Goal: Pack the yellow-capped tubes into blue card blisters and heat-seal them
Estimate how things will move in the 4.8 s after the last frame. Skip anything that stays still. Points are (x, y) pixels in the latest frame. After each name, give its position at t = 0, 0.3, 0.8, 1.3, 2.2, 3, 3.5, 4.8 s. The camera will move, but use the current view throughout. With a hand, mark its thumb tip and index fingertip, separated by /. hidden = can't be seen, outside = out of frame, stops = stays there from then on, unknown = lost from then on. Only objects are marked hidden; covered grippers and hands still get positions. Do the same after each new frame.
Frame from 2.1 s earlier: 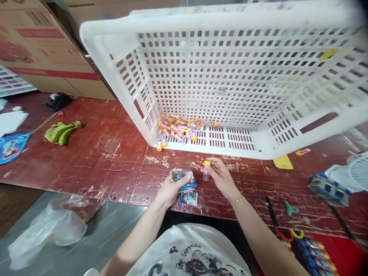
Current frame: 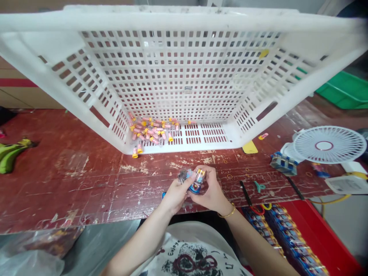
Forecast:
stack of blue printed packaging sleeves: (186, 178) (194, 186) (211, 186) (208, 188) (176, 173) (182, 175) (183, 176) (202, 174)
yellow-capped pink tube: (198, 179) (230, 190) outside hidden hidden hidden hidden hidden
yellow-capped pink tube: hidden hidden hidden hidden (195, 136) (192, 163) (200, 157) (218, 167)
left hand: (196, 175)/(199, 177) (204, 184)/(203, 178) (226, 192)/(217, 182) (219, 189)/(215, 186) (183, 169)/(184, 170) (195, 178)/(191, 176) (191, 171)/(192, 173) (215, 171)/(214, 174)
right hand: (191, 193)/(200, 170) (218, 201)/(232, 181) outside (320, 259)/(342, 257) (196, 133)/(198, 126) (196, 163)/(196, 159) (204, 154)/(207, 153) (230, 163)/(228, 158)

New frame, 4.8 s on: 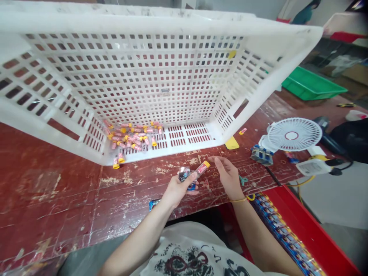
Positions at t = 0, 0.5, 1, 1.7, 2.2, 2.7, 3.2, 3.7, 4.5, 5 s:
stack of blue printed packaging sleeves: (186, 178) (182, 182) (178, 182) (181, 180) (181, 184) (183, 184) (181, 183) (175, 182) (177, 187) (177, 185)
yellow-capped pink tube: (201, 169) (203, 165) (192, 168) (190, 178) (192, 175) (194, 182) (193, 184) (189, 183) (190, 190) (191, 186)
left hand: (198, 174)/(198, 177) (191, 180)/(192, 182) (193, 188)/(188, 186) (190, 172)/(196, 177) (192, 180)/(197, 183) (195, 181)/(199, 183) (195, 182)/(198, 185) (190, 187)/(193, 187) (188, 183)/(195, 197) (189, 182)/(194, 191)
right hand: (212, 163)/(211, 159) (207, 162)/(213, 159) (197, 172)/(199, 167) (183, 200)/(192, 172) (198, 171)/(199, 170) (198, 178)/(198, 178) (198, 184)/(199, 180) (197, 184)/(201, 185) (199, 179)/(192, 182) (203, 179)/(192, 178)

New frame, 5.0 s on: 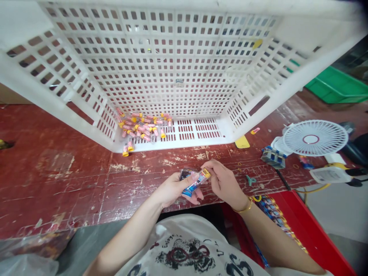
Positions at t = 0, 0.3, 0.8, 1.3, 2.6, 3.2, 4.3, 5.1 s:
stack of blue printed packaging sleeves: (186, 176) (184, 176) (185, 177) (185, 177) (224, 192) (198, 182) (172, 165) (176, 159)
yellow-capped pink tube: hidden hidden hidden hidden hidden hidden (187, 143) (186, 160)
left hand: (199, 175)/(202, 185) (197, 172)/(201, 180) (198, 173)/(203, 182) (198, 176)/(202, 184) (239, 196)/(231, 189) (210, 184)/(207, 180) (183, 169)/(179, 169) (188, 153)/(192, 159)
right hand: (212, 174)/(201, 171) (214, 167)/(209, 161) (210, 173)/(208, 173) (210, 173)/(208, 175) unknown

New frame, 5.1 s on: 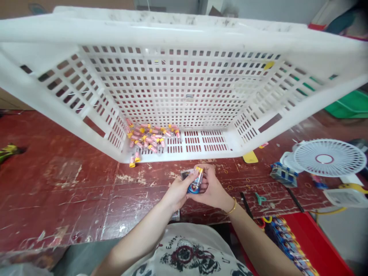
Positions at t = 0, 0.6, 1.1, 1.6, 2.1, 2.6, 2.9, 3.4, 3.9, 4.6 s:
stack of blue printed packaging sleeves: (187, 177) (189, 179) (205, 192) (223, 197) (204, 186) (162, 186) (175, 181) (182, 183) (185, 184) (185, 184)
yellow-capped pink tube: (197, 178) (202, 179) (238, 194) outside hidden hidden hidden hidden hidden hidden
yellow-capped pink tube: hidden hidden hidden hidden hidden (180, 136) (194, 162) (192, 169) (199, 173) (207, 164)
left hand: (200, 171)/(203, 177) (204, 179)/(204, 178) (214, 187)/(215, 187) (238, 203)/(227, 195) (215, 187)/(210, 184) (173, 182)/(174, 182) (189, 183)/(184, 180) (195, 184)/(191, 181) (197, 185)/(187, 175) (196, 186)/(193, 187)
right hand: (191, 199)/(197, 171) (193, 194)/(201, 172) (253, 190)/(250, 190) outside (285, 219)/(284, 216) (176, 137)/(178, 132) (194, 164)/(198, 156) (195, 169)/(198, 164) (199, 169)/(203, 167) (206, 165)/(211, 161)

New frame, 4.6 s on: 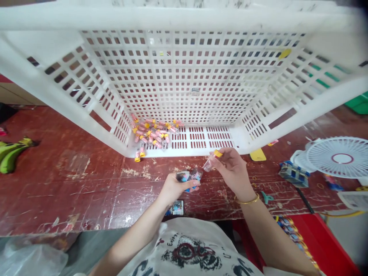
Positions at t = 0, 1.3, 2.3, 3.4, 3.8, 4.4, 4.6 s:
stack of blue printed packaging sleeves: (189, 179) (198, 182) (195, 176) (196, 178) (221, 190) (226, 196) (219, 193)
yellow-capped pink tube: (212, 160) (206, 175) (208, 179) (211, 181) (301, 228) outside hidden
left hand: (200, 182)/(196, 183) (210, 175)/(212, 177) (209, 175)/(209, 174) (211, 181)/(209, 180) (234, 191)/(233, 187) (239, 199)/(234, 188) (230, 195)/(227, 187)
right hand: (211, 161)/(216, 156) (212, 172)/(212, 171) (201, 197)/(208, 170) (205, 197)/(210, 173) (317, 232)/(312, 229) outside outside

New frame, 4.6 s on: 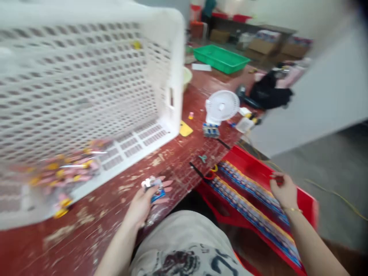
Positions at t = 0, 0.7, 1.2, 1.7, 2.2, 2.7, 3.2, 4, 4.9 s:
stack of blue printed packaging sleeves: (154, 188) (88, 219) (101, 207) (106, 204) (104, 204) (106, 203) (112, 201) (114, 198) (150, 191)
yellow-capped pink tube: hidden (96, 157) (99, 180) (109, 174) (107, 179) (109, 181) (118, 193) (127, 185) (276, 185)
left hand: (160, 184)/(162, 177) (97, 205)/(106, 206) (115, 200)/(113, 200) (107, 194)/(119, 192) (115, 196)/(117, 196) (116, 195)/(119, 194) (116, 185)/(127, 181) (124, 190)/(132, 186) (161, 189)/(160, 179)
right hand: (268, 178)/(266, 174) (93, 161)/(93, 155) (104, 185)/(103, 173) (109, 180)/(112, 166) (111, 188)/(107, 178) (111, 187)/(111, 175) (119, 198)/(119, 185) (127, 205)/(126, 180) (275, 174)/(278, 181)

